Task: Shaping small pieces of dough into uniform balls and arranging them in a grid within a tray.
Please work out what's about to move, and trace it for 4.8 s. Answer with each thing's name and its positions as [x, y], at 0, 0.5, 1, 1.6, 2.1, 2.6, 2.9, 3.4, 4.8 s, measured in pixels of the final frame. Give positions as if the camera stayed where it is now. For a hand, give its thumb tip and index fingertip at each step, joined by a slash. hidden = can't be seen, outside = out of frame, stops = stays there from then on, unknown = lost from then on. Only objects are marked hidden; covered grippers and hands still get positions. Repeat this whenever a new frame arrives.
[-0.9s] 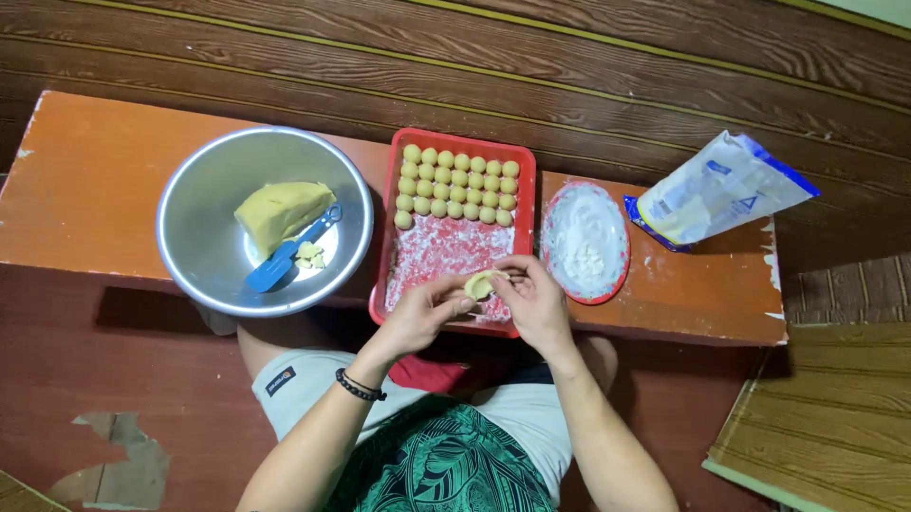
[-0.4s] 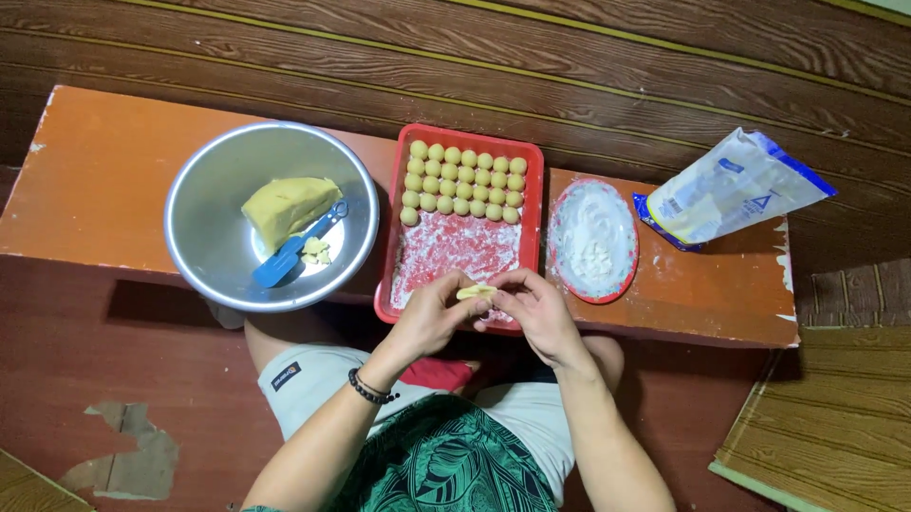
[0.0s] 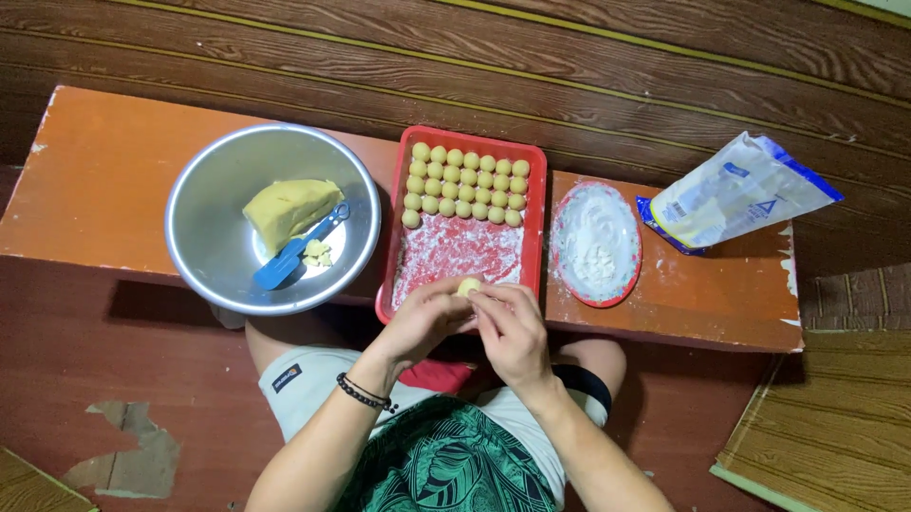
small piece of yellow dough: [470, 287] [480, 286] [475, 288] [469, 295] [476, 294] [480, 295] [476, 298] [479, 300] [451, 284]
left hand: [476, 292]/[486, 280] [479, 292]/[479, 288] [481, 298]/[477, 292] [474, 304]/[473, 301] [470, 302]/[477, 296] [477, 297]/[482, 282] [480, 306]/[481, 288] [466, 300]/[471, 284] [428, 273]/[422, 258]
right hand: [473, 304]/[468, 295] [483, 300]/[484, 277] [486, 299]/[480, 275] [485, 299]/[482, 286] [480, 299]/[478, 281] [490, 303]/[487, 281] [481, 308]/[478, 289] [493, 296]/[489, 277] [440, 288]/[447, 278]

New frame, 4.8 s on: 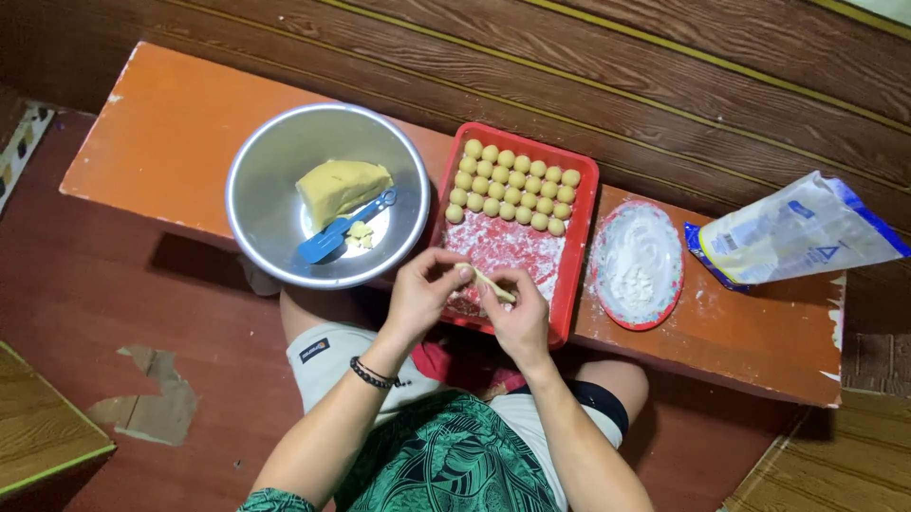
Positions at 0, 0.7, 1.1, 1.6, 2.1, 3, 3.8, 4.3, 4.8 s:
small piece of yellow dough: [491, 286] [494, 294] [531, 291] [538, 294] [526, 302] [526, 296] [528, 301] [528, 306] [527, 311]
left hand: [471, 272]/[467, 256] [479, 290]/[484, 269] [529, 308]/[535, 297] [539, 309]/[550, 307] [533, 302]/[539, 293] [517, 293]/[519, 264] [517, 279]/[520, 255] [521, 310]/[524, 269] [534, 315]/[538, 289]
right hand: [479, 288]/[488, 279] [502, 300]/[504, 271] [534, 292]/[538, 280] [532, 304]/[538, 285] [522, 320]/[529, 290] [522, 306]/[520, 285] [520, 313]/[537, 289] [514, 320]/[515, 293] [524, 326]/[528, 290]

